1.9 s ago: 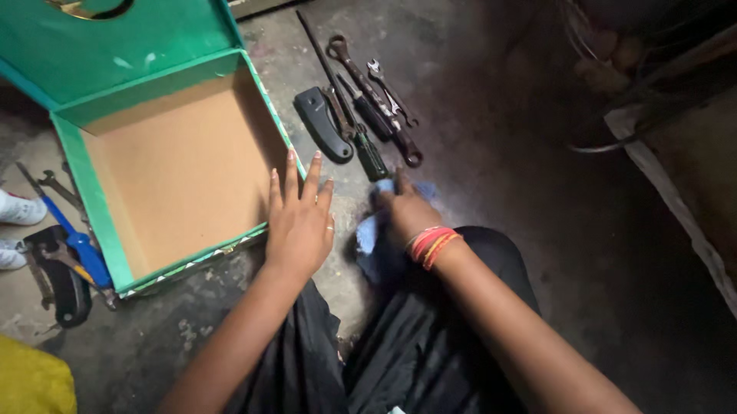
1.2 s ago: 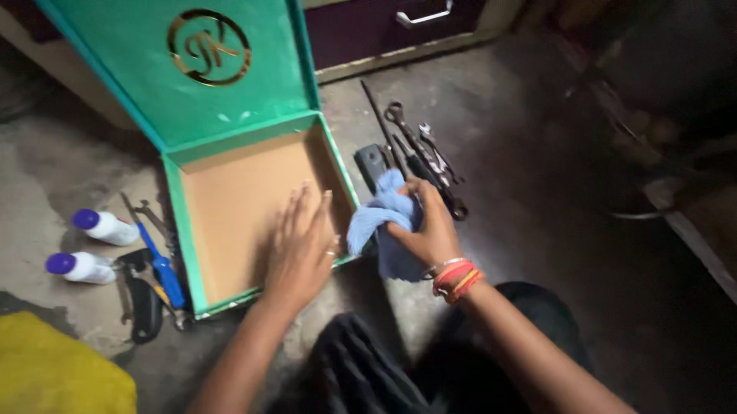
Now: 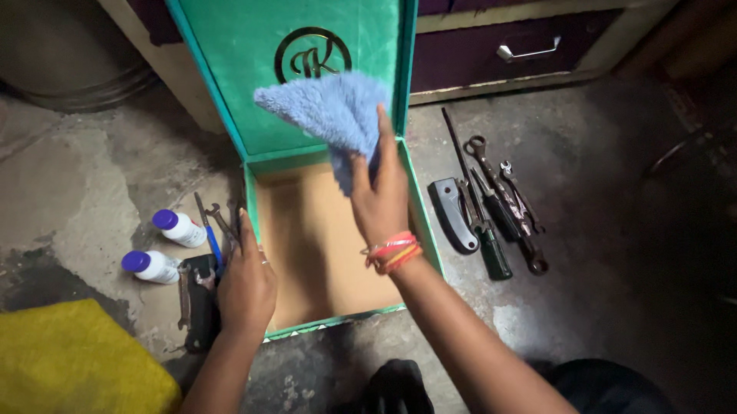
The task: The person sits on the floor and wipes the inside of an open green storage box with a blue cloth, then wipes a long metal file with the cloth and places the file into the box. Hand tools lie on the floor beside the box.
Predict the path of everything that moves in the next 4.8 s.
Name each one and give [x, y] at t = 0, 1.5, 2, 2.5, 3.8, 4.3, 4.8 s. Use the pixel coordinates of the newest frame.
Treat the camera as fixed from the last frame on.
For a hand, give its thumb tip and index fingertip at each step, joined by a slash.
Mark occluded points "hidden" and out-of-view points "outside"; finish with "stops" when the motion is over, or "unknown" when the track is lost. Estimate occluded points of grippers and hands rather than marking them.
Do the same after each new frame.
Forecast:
blue cloth: [334, 115] [279, 149] [256, 49] outside outside [348, 134] [305, 105]
left hand: [262, 253]/[242, 216] [256, 91]/[184, 33] [264, 74]/[200, 15] [235, 50]/outside [244, 56]/outside [256, 77]/outside [247, 115]/[222, 38]
right hand: [356, 158]/[380, 113] [298, 161]/[278, 136] [266, 110]/[236, 71] outside [383, 33]/outside [385, 147]/[366, 126] [311, 158]/[274, 127]

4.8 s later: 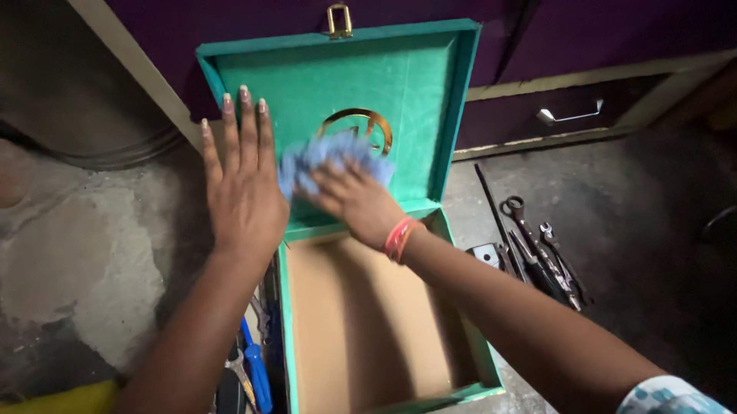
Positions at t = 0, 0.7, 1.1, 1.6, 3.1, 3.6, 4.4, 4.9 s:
blue cloth: [334, 161] [336, 156] [326, 105] [358, 191] [316, 149] [334, 96] [369, 112] [314, 172]
left hand: [277, 178]/[257, 106] [263, 165]/[238, 92] [268, 173]/[256, 101] [264, 174]/[247, 101] [233, 132]/[215, 115] [235, 122]/[222, 127] [252, 148]/[241, 149] [250, 148]/[239, 152]
right hand: [338, 213]/[302, 184] [318, 193]/[284, 170] [343, 160]/[317, 117] [341, 227]/[323, 221] [321, 179]/[297, 156] [338, 152]/[333, 118] [408, 133]/[385, 97] [331, 199]/[308, 168]

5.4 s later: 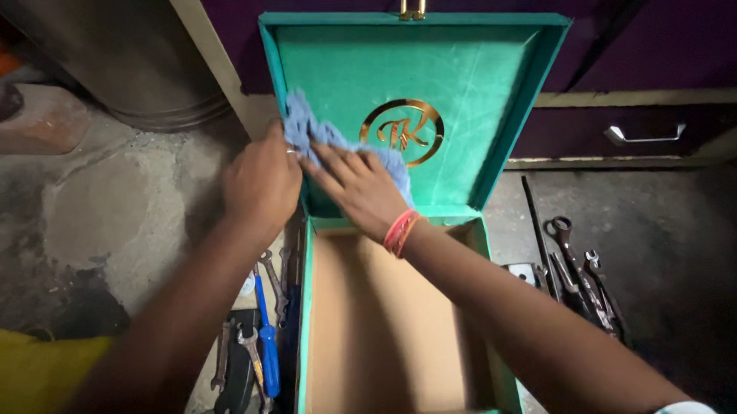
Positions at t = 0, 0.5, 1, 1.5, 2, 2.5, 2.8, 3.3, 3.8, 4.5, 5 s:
blue cloth: [346, 149] [408, 183] [409, 214] [380, 263] [389, 306] [378, 289] [376, 262] [407, 249] [406, 313] [389, 327] [385, 277]
left hand: [292, 150]/[283, 133] [312, 224]/[309, 157] [315, 242]/[320, 183] [317, 283]/[317, 227] [315, 285]/[315, 227] [314, 280]/[310, 230] [314, 281]/[309, 229] [303, 282]/[305, 221] [305, 273]/[306, 221] stops
right hand: [343, 189]/[306, 154] [358, 207]/[337, 184] [430, 202]/[412, 185] [342, 295]/[333, 247] [330, 346]/[323, 304] [333, 312]/[324, 274] [322, 281]/[319, 242] [385, 270]/[430, 229] [401, 335]/[414, 340] [348, 378]/[326, 338] [328, 295]/[324, 248]

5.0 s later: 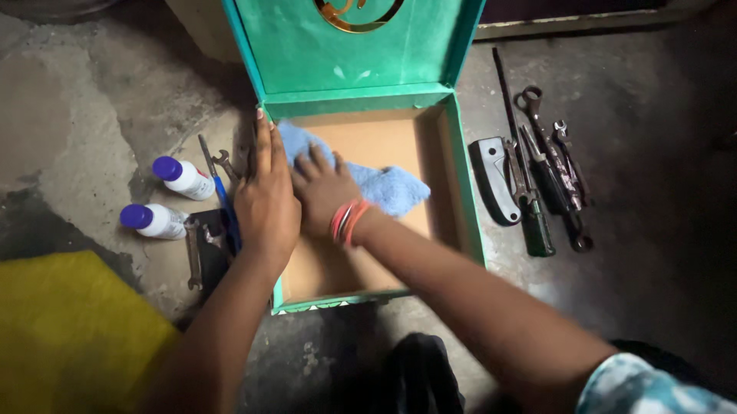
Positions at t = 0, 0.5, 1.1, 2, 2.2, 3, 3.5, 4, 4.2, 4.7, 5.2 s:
blue cloth: [357, 178] [343, 190] [378, 239] [363, 247] [355, 171] [361, 193] [369, 231] [365, 183] [369, 235] [368, 145] [429, 212]
left hand: [274, 182]/[267, 125] [272, 192]/[267, 132] [271, 163]/[258, 121] [266, 175]/[255, 126] [267, 175]/[253, 127] [264, 166]/[250, 124] [265, 165]/[252, 123] [267, 168]/[254, 129] [267, 174]/[253, 124] [269, 174]/[254, 126] [271, 166]/[252, 122]
right hand: [301, 202]/[289, 154] [335, 177]/[331, 168] [329, 295]/[303, 291] [357, 233]/[347, 236] [359, 158]/[330, 132] [306, 195]/[288, 155] [349, 279]/[320, 287] [331, 207]/[300, 191] [334, 281]/[309, 285] [364, 195]/[338, 151] [398, 263]/[403, 224]

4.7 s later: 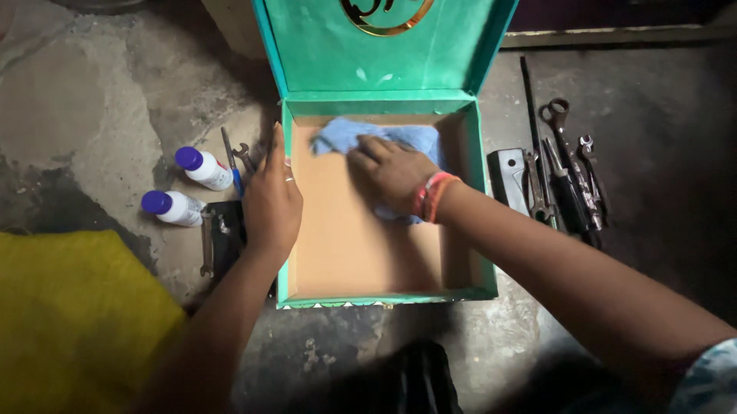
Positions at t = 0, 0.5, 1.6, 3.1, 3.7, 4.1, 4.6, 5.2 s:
blue cloth: [386, 147] [443, 219] [379, 185] [436, 190] [395, 228] [371, 178] [349, 218] [323, 258]
left hand: [287, 170]/[275, 122] [289, 162]/[274, 118] [289, 165]/[276, 118] [295, 176]/[286, 159] [295, 173]/[287, 160] [290, 163]/[289, 161] [276, 155]/[285, 165] [299, 159]/[286, 154]
right hand: [379, 197]/[356, 152] [408, 267]/[416, 229] [369, 148]/[355, 126] [456, 171]/[436, 163] [364, 269]/[348, 279] [324, 202]/[309, 153] [332, 175]/[328, 169] [320, 285]/[320, 281]

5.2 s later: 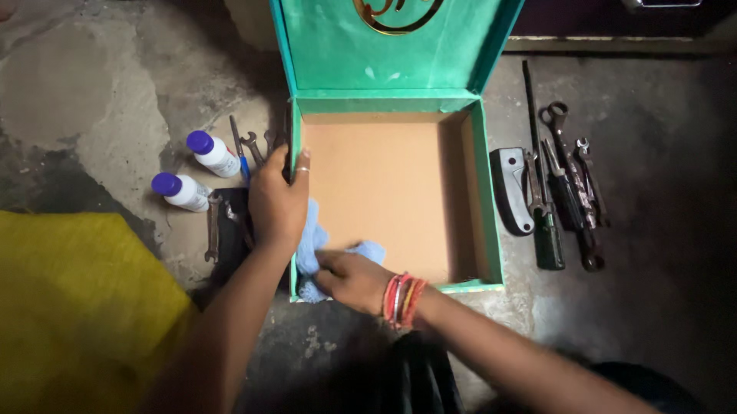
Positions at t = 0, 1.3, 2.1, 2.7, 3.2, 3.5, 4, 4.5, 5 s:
blue cloth: [322, 251] [359, 258] [394, 172] [307, 104] [437, 101] [342, 99] [442, 76] [437, 199] [408, 170]
left hand: [304, 152]/[290, 146] [304, 152]/[292, 144] [298, 151]/[297, 152] [300, 157]/[284, 120] [299, 160]/[284, 121] [293, 177]/[293, 125] [292, 172]/[296, 118] [290, 178]/[291, 112] [292, 176]/[293, 111]
right hand: [319, 277]/[319, 274] [362, 264]/[343, 260] [419, 157]/[429, 128] [331, 107]/[320, 86] [454, 89]/[453, 63] [345, 122]/[316, 86] [463, 110]/[451, 66] [448, 231]/[452, 232] [426, 179]/[410, 160]

